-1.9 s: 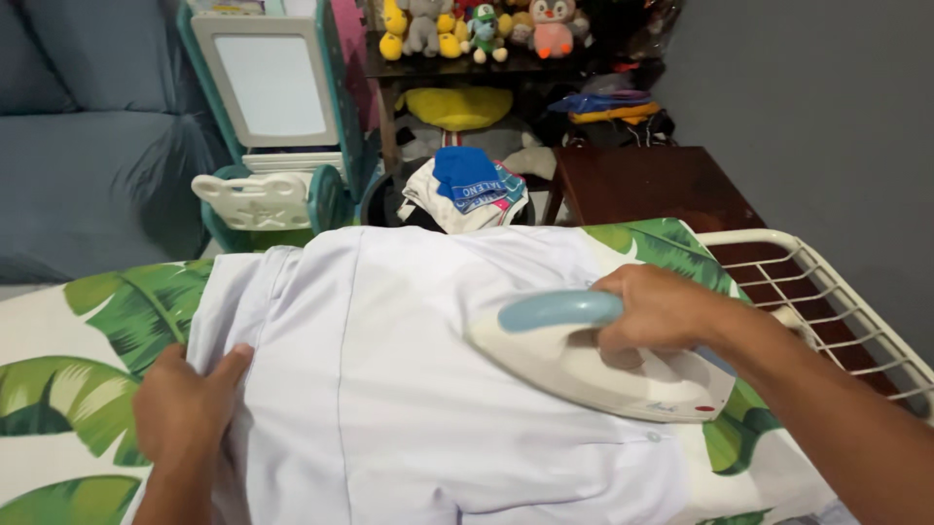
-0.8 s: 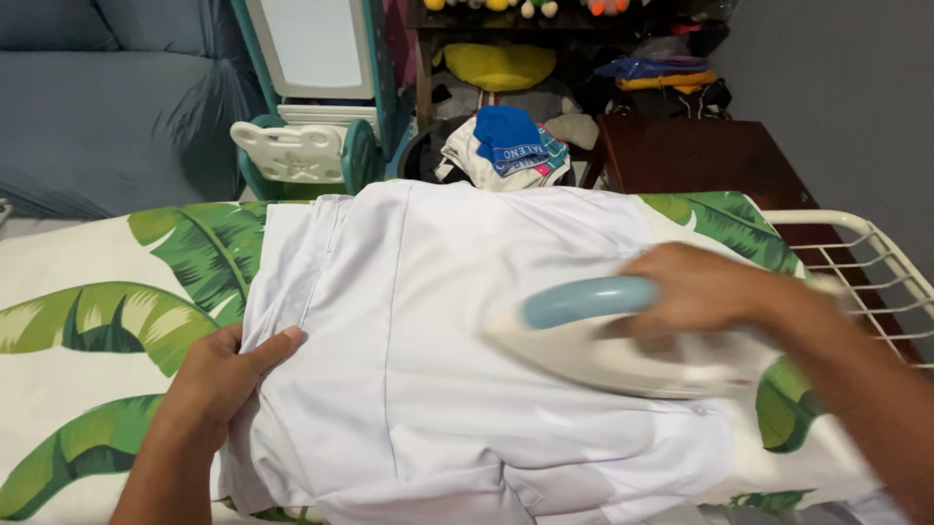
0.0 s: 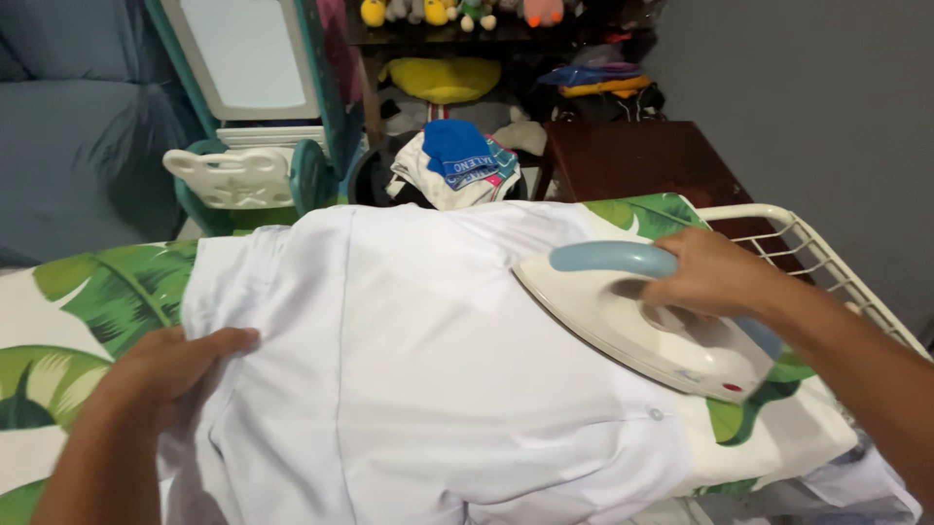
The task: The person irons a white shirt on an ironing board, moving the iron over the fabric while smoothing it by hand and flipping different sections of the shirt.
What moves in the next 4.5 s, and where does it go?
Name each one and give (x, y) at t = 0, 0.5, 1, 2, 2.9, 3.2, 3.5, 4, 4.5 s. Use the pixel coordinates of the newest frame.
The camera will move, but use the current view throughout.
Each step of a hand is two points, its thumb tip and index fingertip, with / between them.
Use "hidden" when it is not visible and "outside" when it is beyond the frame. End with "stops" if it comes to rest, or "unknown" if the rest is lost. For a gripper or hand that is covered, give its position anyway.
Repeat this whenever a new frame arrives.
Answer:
white and blue clothes iron: (642, 324) (642, 336) (379, 374) (480, 343) (296, 429) (420, 367) (674, 354) (656, 329) (718, 354)
white shirt: (423, 367) (417, 368) (406, 431) (357, 389) (339, 306) (338, 439) (409, 362) stops
left hand: (251, 344)/(215, 363) (227, 336)/(208, 359) (225, 339)/(182, 344) (192, 394)/(162, 403) (126, 416)/(102, 402) (256, 365)/(238, 333) (403, 391)/(377, 324) (410, 390)/(389, 326) (405, 393)/(383, 330)
right hand: (651, 308)/(657, 291) (644, 322)/(647, 309) (357, 364)/(392, 339) (487, 324)/(484, 309) (263, 432)/(306, 389) (390, 365)/(424, 343) (674, 332)/(671, 307) (660, 319)/(661, 294) (719, 329)/(728, 311)

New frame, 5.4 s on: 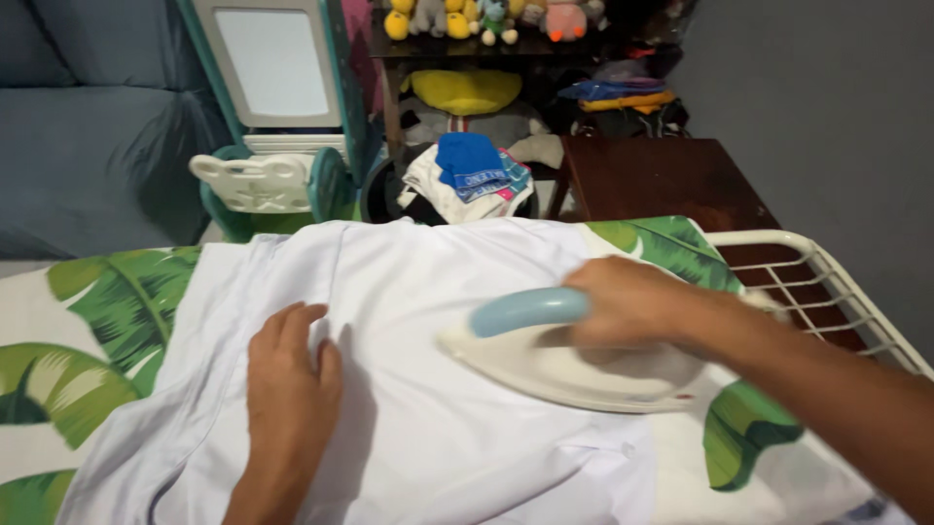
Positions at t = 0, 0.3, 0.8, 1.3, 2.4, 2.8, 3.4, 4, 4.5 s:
white and blue clothes iron: (572, 356) (687, 348) (687, 362) (602, 359) (658, 290) (668, 266) (668, 266) (668, 266) (672, 290)
white shirt: (401, 379) (401, 379) (401, 379) (401, 379) (408, 375) (407, 372) (408, 391) (415, 387) (431, 388)
left hand: (327, 346)/(321, 311) (430, 377)/(431, 330) (450, 372)/(446, 330) (382, 335)/(370, 295) (231, 341)/(196, 351) (230, 344)/(167, 351) (236, 376)/(208, 406) (254, 322)/(266, 343) (280, 338)/(293, 355)
right hand: (550, 351)/(573, 338) (688, 328)/(693, 308) (691, 355)/(678, 331) (589, 348)/(585, 327) (648, 243)/(674, 234) (611, 370)/(604, 335) (614, 313)/(619, 328) (553, 249)/(548, 227) (677, 250)/(691, 227)

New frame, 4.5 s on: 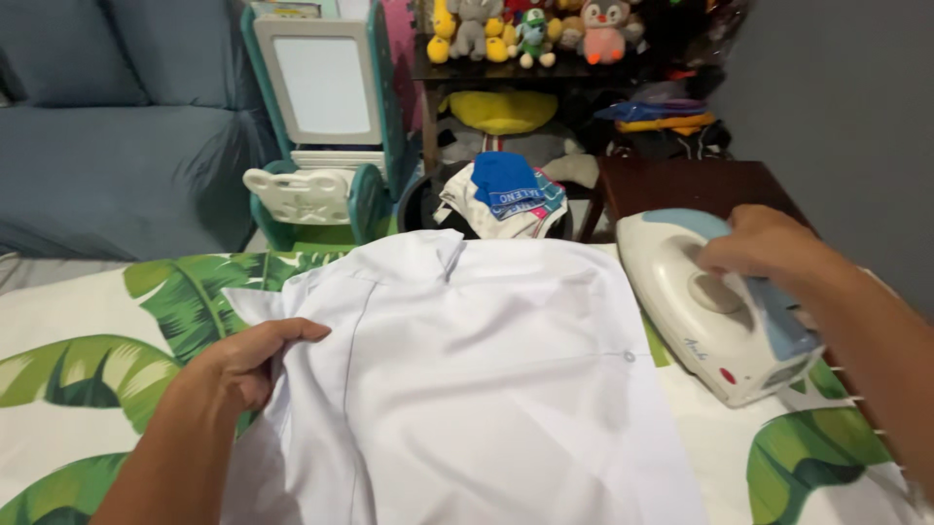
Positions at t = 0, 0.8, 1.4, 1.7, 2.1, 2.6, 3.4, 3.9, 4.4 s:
white and blue clothes iron: (712, 306) (647, 305) (645, 301) (652, 305) (654, 289) (584, 292) (578, 285) (521, 310) (531, 309)
white shirt: (467, 386) (463, 383) (469, 371) (484, 373) (503, 363) (525, 374) (472, 372) (454, 393) (457, 388)
left hand: (327, 332)/(335, 350) (249, 307)/(292, 309) (296, 284)/(320, 296) (432, 215)/(442, 201) (493, 276)/(492, 266) (511, 225)/(520, 214) (436, 245)/(440, 227) (374, 294)/(331, 249) (387, 238)/(391, 274)
right hand: (718, 269)/(733, 247) (649, 301)/(643, 272) (685, 293)/(645, 265) (681, 294)/(646, 278) (677, 291)/(643, 275) (580, 304)/(579, 269) (587, 288)/(570, 261) (527, 307)/(511, 278) (532, 316)/(516, 287)

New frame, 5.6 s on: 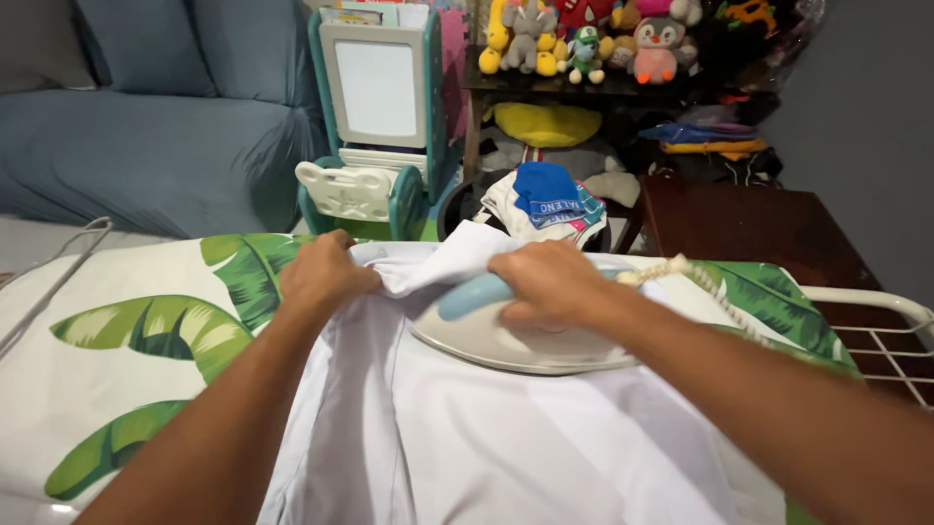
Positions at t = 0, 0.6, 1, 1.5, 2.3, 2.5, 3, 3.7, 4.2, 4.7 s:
white and blue clothes iron: (520, 330) (478, 336) (488, 340) (496, 347) (459, 338) (456, 339) (446, 338) (467, 409) (456, 387) (413, 390)
white shirt: (489, 408) (454, 414) (470, 416) (471, 420) (455, 417) (439, 418) (452, 418) (385, 420) (387, 421) (360, 433)
left hand: (373, 282)/(354, 244) (354, 288)/(328, 258) (305, 281)/(295, 276) (338, 308)/(324, 326) (298, 303)/(288, 299) (306, 300)/(297, 299) (298, 346)/(243, 335) (302, 338)/(282, 356) (336, 303)/(292, 306) (310, 305)/(296, 298)
right hand: (502, 321)/(504, 292) (450, 315)/(457, 288) (469, 321)/(467, 293) (486, 339)/(488, 315) (445, 315)/(448, 296) (432, 314)/(443, 292) (422, 319)/(427, 302) (452, 364)/(468, 348) (401, 318)/(447, 341) (358, 320)/(401, 347)

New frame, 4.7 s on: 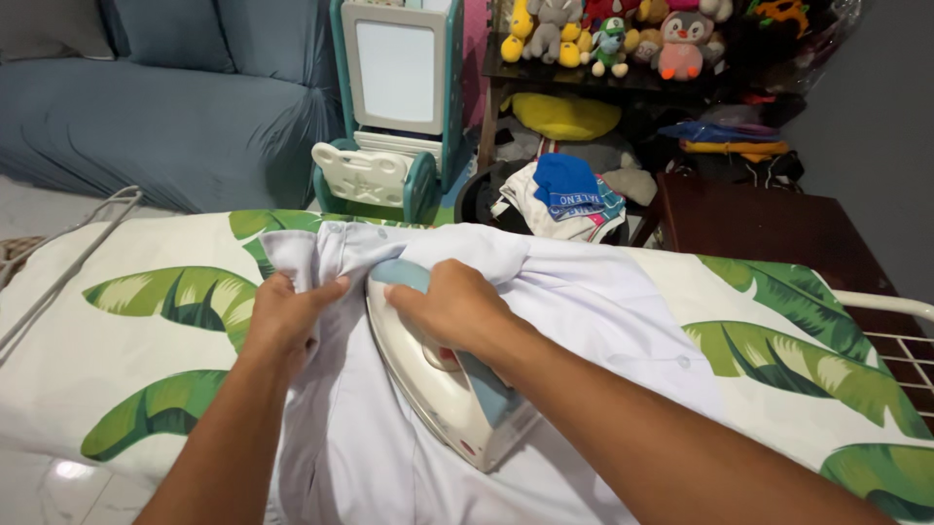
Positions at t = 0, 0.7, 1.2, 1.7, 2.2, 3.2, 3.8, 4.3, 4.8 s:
white and blue clothes iron: (444, 367) (445, 419) (435, 424) (416, 421) (432, 389) (501, 412) (478, 390) (474, 391) (517, 359)
white shirt: (387, 408) (375, 414) (493, 317) (490, 326) (544, 347) (563, 339) (568, 387) (552, 387) (556, 405)
left hand: (342, 282)/(329, 276) (315, 383)/(274, 373) (294, 394)/(285, 393) (284, 382)/(277, 396) (305, 366)/(296, 379) (514, 306)/(445, 245) (512, 306)/(486, 236) (504, 333)/(484, 300) (557, 318)/(566, 261)
right hand: (393, 297)/(433, 326) (391, 358)/(440, 373) (386, 361)/(435, 381) (366, 374)/(426, 393) (386, 319)/(426, 321) (618, 274)/(638, 265) (668, 297)/(712, 292) (692, 276)/(707, 282) (683, 303)/(696, 311)

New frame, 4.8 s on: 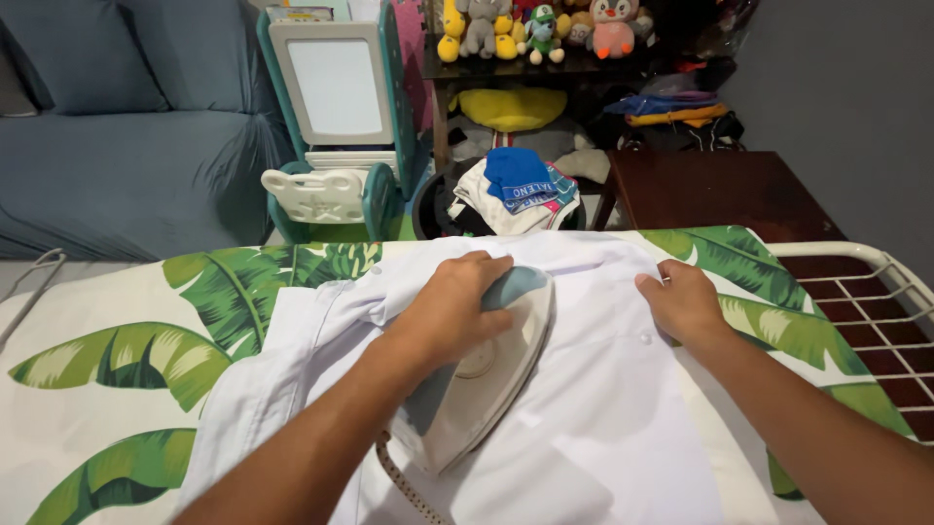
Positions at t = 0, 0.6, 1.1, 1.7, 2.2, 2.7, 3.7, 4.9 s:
white and blue clothes iron: (476, 367) (482, 376) (501, 390) (734, 437) (559, 406) (724, 436) (508, 406) (610, 426)
white shirt: (533, 401) (551, 395) (420, 398) (472, 386) (436, 403) (482, 384) (431, 419) (457, 388)
left hand: (510, 320)/(511, 260) (515, 318)/(496, 283) (314, 330)/(312, 301) (307, 368)/(279, 348) (305, 354)/(292, 349) (349, 334)/(330, 330) (307, 387)/(273, 350) (436, 428)/(436, 369)
right hand: (639, 281)/(653, 285) (541, 269)/(550, 289) (500, 327)/(522, 314) (758, 419)/(734, 372) (570, 394)/(563, 368) (721, 415)/(712, 368) (487, 389)/(501, 371) (607, 410)/(597, 382)

